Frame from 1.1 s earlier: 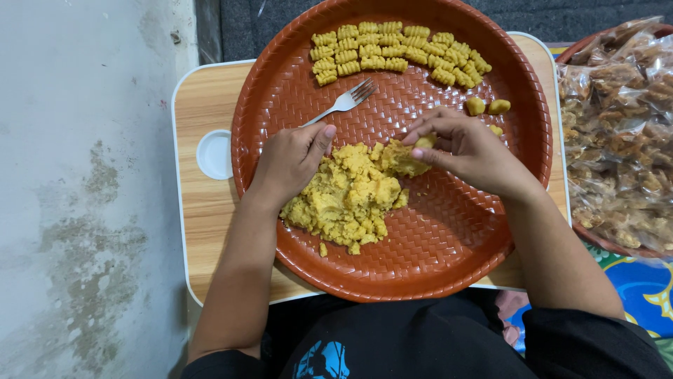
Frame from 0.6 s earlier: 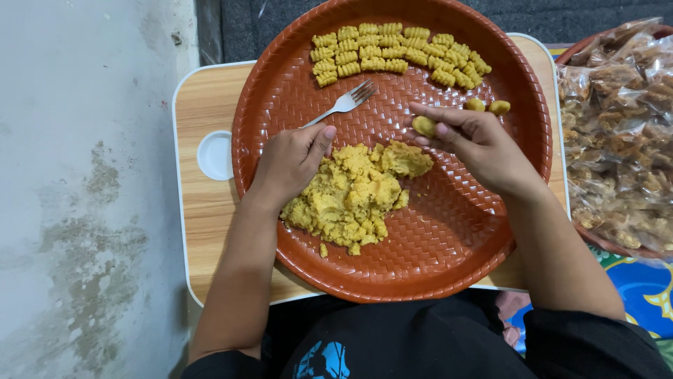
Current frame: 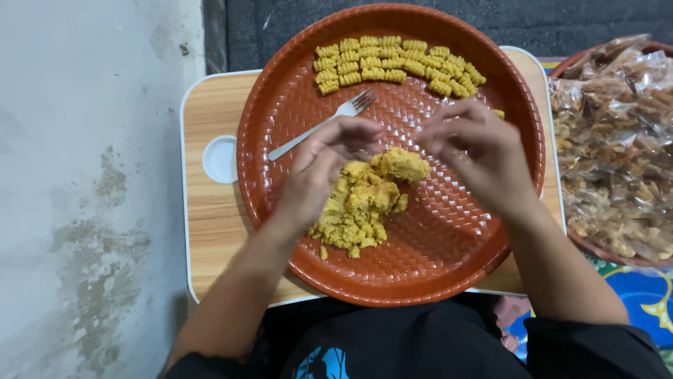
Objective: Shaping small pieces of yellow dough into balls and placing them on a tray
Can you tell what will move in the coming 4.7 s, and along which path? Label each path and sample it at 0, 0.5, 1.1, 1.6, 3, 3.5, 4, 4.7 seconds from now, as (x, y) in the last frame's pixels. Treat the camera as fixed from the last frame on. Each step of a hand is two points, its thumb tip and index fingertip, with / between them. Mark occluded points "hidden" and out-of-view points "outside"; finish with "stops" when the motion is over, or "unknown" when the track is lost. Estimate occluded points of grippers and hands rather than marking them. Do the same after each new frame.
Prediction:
left hand: (343, 157)/(377, 128) (405, 164)/(427, 114) (408, 168)/(413, 152) (363, 211)/(409, 146) (372, 178)/(420, 141) (391, 215)/(440, 160) (334, 217)/(404, 149) (384, 167)/(425, 146)
right hand: (419, 152)/(413, 139) (336, 311)/(290, 223) (356, 325)/(304, 232) (352, 299)/(313, 196) (353, 343)/(318, 237) (364, 291)/(326, 181) (347, 311)/(302, 230) (378, 223)/(366, 210)

